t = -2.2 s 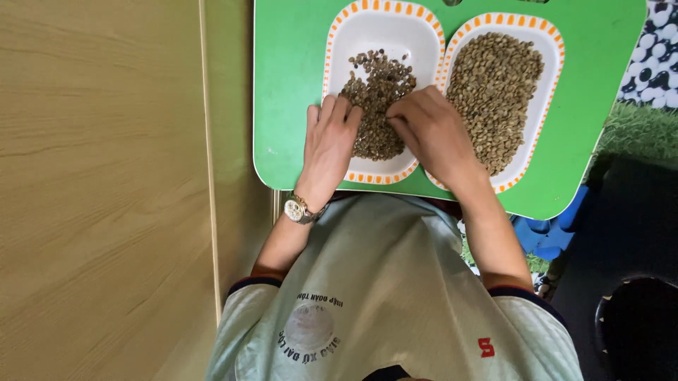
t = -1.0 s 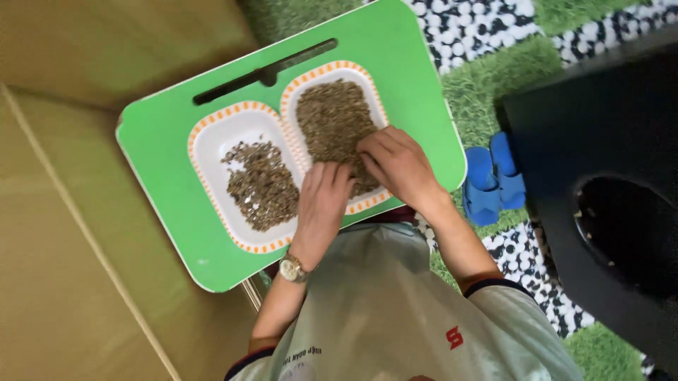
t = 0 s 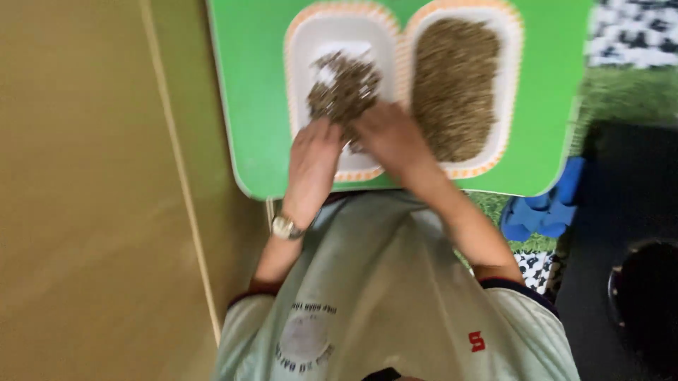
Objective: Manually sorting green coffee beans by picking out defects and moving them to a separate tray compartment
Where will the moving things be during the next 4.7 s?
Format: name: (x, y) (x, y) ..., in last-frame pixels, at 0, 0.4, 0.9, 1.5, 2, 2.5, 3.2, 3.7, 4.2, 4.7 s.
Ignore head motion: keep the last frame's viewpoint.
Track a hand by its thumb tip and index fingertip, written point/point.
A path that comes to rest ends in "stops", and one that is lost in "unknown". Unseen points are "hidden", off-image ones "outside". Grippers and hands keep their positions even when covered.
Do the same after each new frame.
green coffee bean: hidden hidden (347, 131) (460, 102) hidden hidden hidden hidden hidden hidden
left hand: (338, 141)/(336, 136) (322, 146)/(324, 135) (321, 146)/(325, 134) (341, 144)/(341, 136) (432, 148)/(428, 125) (323, 133)/(322, 121) (339, 121)/(329, 125) (423, 133)/(403, 128) (382, 136)/(365, 123) (336, 131)/(326, 125)
right hand: (360, 139)/(357, 125) (350, 137)/(345, 127) (351, 134)/(349, 128) (460, 108)/(469, 99) (459, 115)/(464, 108) (343, 128)/(340, 120) (343, 122)/(349, 119) (437, 113)/(447, 110) (411, 119)/(417, 112) (338, 124)/(339, 111)

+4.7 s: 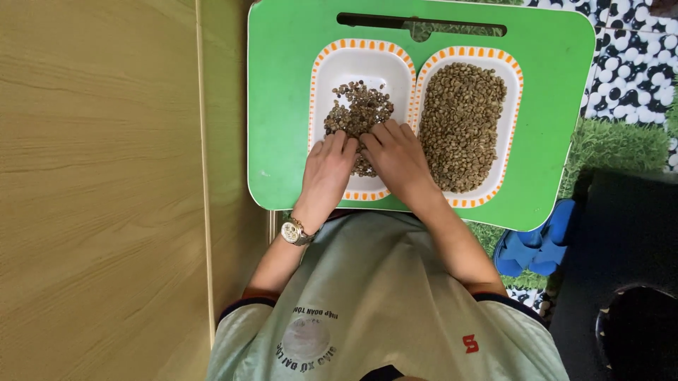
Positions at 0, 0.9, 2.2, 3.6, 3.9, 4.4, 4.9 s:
left hand: (360, 153)/(352, 147) (370, 151)/(353, 157) (326, 125)/(334, 106) (320, 116)/(333, 113) (324, 115)/(336, 110) (342, 114)/(344, 109) (306, 109)/(305, 104)
right hand: (363, 147)/(365, 136) (406, 153)/(407, 148) (437, 154)/(442, 145) (436, 151)/(443, 144) (438, 151)/(444, 145) (473, 154)/(480, 144) (484, 188)/(495, 182)

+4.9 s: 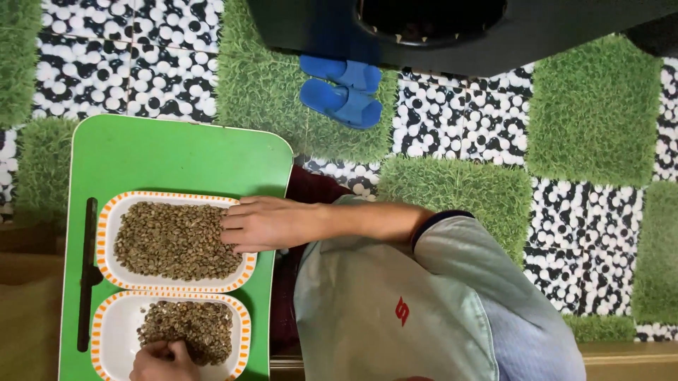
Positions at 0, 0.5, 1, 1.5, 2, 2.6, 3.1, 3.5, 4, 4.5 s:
left hand: (168, 347)/(162, 349) (167, 350)/(159, 351) (171, 359)/(153, 359) (170, 368)/(165, 369) (166, 365)/(163, 369) (169, 356)/(166, 354) (178, 334)/(170, 342) (193, 297)/(186, 298) (163, 365)/(157, 367) outside
right hand: (237, 249)/(234, 236) (203, 296)/(196, 287) (159, 363)/(157, 350) (178, 354)/(174, 352) (173, 343)/(170, 343) (167, 335)/(165, 331) (169, 311)/(169, 300) (186, 279)/(181, 279) (183, 295)/(171, 296) (143, 358)/(135, 357)

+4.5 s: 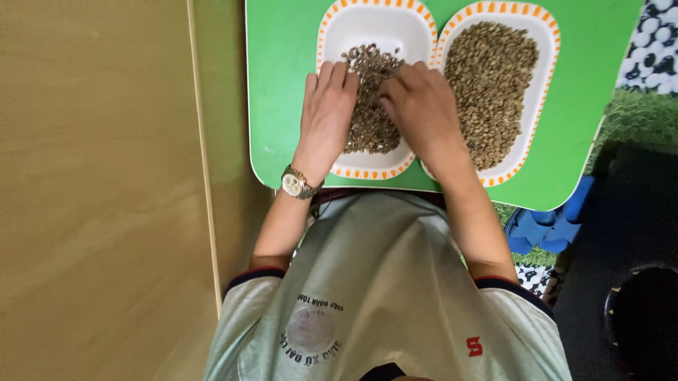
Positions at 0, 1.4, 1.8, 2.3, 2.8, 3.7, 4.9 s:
left hand: (349, 94)/(351, 85) (342, 100)/(356, 91) (402, 108)/(403, 113) (409, 130)/(407, 129) (329, 94)/(333, 76) (334, 78)/(338, 69) (340, 79)/(345, 67)
right hand: (382, 98)/(386, 90) (476, 127)/(474, 127) (478, 126)/(483, 122) (464, 117)/(470, 112) (389, 79)/(391, 67) (386, 74)/(385, 65) (455, 110)/(465, 100)

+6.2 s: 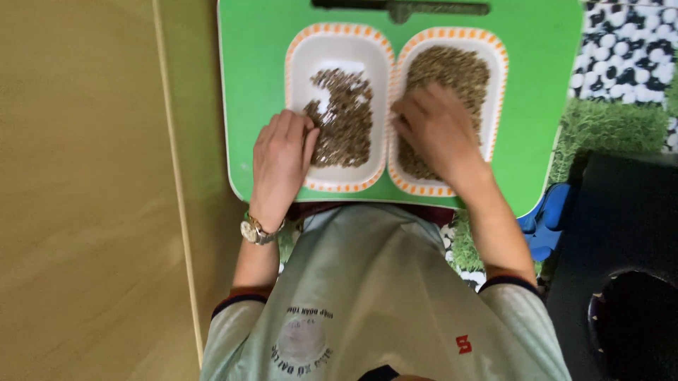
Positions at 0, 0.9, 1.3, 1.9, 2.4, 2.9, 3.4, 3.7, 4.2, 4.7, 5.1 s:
green coffee bean: hidden hidden hidden hidden hidden hidden hidden hidden (364, 112) (431, 128) (454, 128)
left hand: (321, 130)/(312, 129) (324, 129)/(318, 119) (338, 115)/(331, 100) (328, 98)/(324, 100) (335, 109)/(336, 105) (328, 157)/(330, 151) (327, 147)/(326, 133) (338, 120)/(337, 109) (341, 127)/(340, 113) (405, 141)/(412, 134) (435, 140)/(443, 139)
right hand: (394, 122)/(399, 110) (388, 83)/(385, 81) (430, 124)/(439, 121) (474, 141)/(476, 130) (432, 130)/(432, 119) (380, 111)/(381, 105) (368, 116)/(372, 113) (366, 114)/(365, 109) (372, 116)/(370, 112) (439, 131)/(439, 124) (461, 131)/(464, 131)

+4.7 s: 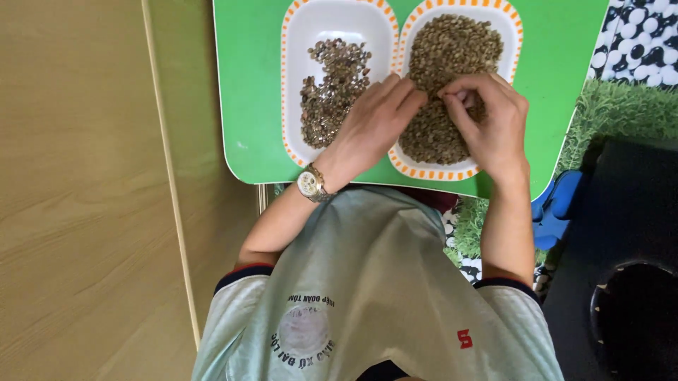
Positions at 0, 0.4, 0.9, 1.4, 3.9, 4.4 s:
green coffee bean: (441, 95) (465, 95) hidden hidden hidden hidden
left hand: (413, 107)/(421, 99) (445, 106)/(454, 105) (359, 79)/(366, 67) (330, 66)/(332, 54) (318, 69)/(331, 54) (313, 78)/(336, 59)
right hand: (449, 99)/(450, 90) (472, 98)/(476, 98) (454, 104)/(460, 88) (436, 100)/(436, 87) unknown

